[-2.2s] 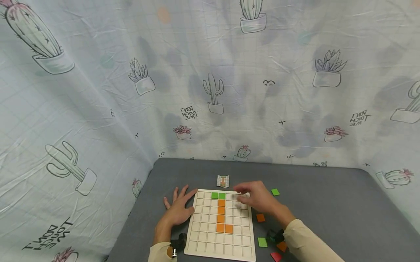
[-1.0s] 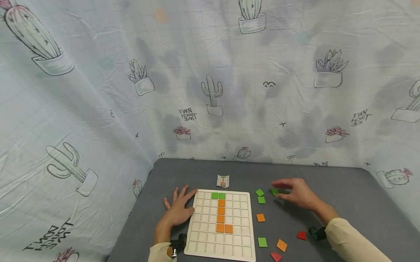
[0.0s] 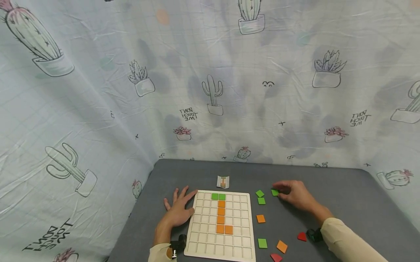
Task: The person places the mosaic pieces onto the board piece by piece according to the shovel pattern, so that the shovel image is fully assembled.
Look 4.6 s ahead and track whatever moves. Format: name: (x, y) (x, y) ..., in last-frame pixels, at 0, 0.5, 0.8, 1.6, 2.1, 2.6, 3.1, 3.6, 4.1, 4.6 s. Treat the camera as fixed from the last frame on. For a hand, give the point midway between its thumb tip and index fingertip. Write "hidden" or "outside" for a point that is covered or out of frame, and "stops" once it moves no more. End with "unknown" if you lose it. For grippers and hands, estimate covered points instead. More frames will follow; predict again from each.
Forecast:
green square tile: (275, 193) (270, 188) (262, 185) (236, 191) (230, 196) stops
right hand: (275, 192) (271, 188) (263, 185) (236, 192) (229, 196) (227, 197) (228, 197) (241, 203) (258, 217) (271, 228)

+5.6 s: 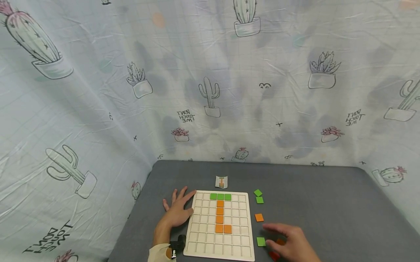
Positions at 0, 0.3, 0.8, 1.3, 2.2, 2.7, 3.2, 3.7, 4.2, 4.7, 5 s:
green square tile: (261, 242) (261, 242) (260, 242) (261, 241) (247, 232) (230, 235) (227, 239) stops
right hand: (262, 239) (259, 241) (258, 243) (259, 244) (246, 234) (228, 237) (225, 242) (224, 242) (234, 230) (246, 217) (252, 209)

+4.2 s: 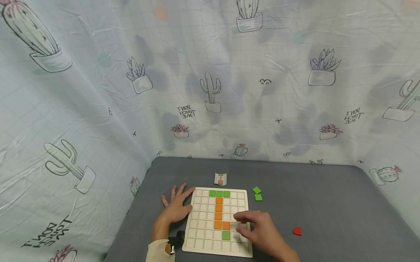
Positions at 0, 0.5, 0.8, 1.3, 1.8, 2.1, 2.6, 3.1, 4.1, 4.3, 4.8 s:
green square tile: (258, 197) (258, 197) (258, 197) (258, 197) (258, 196) (258, 197) (258, 196) (257, 199) (227, 233) (224, 240) (219, 244)
right hand: (233, 225) (245, 213) (251, 205) (259, 195) (258, 196) (258, 196) (258, 197) (258, 200) (227, 235) (222, 242) (217, 246)

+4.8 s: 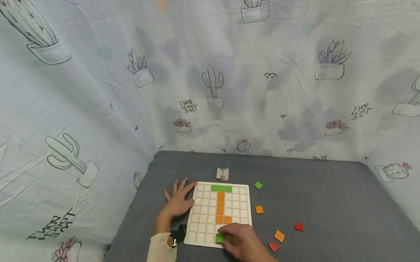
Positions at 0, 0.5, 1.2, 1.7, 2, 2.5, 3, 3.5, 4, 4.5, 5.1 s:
right hand: (218, 240) (216, 241) (217, 240) (216, 238) (226, 227) (246, 204) (258, 190) (256, 184) (257, 185) (259, 185) (260, 192)

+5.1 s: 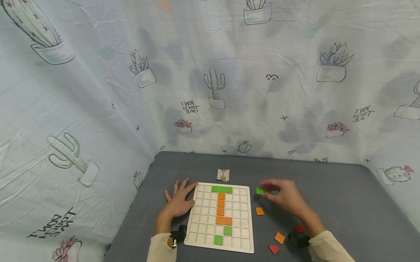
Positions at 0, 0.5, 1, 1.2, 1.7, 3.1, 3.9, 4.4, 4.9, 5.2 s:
green square tile: (260, 191) (247, 209) (228, 221) (223, 223) (214, 226) (211, 229) stops
right hand: (261, 193) (246, 210) (228, 223) (222, 225) (211, 228) (209, 229) (234, 221) (253, 213) (258, 210) (258, 211)

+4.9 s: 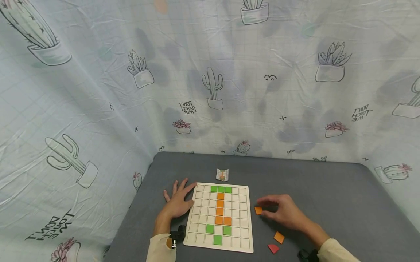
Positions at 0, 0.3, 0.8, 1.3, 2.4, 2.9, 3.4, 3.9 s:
orange square tile: (259, 210) (258, 211) (259, 211) (259, 211) (233, 215) (223, 213) (215, 217) (212, 219)
right hand: (257, 210) (257, 211) (258, 211) (259, 212) (233, 217) (222, 216) (212, 218) (209, 220)

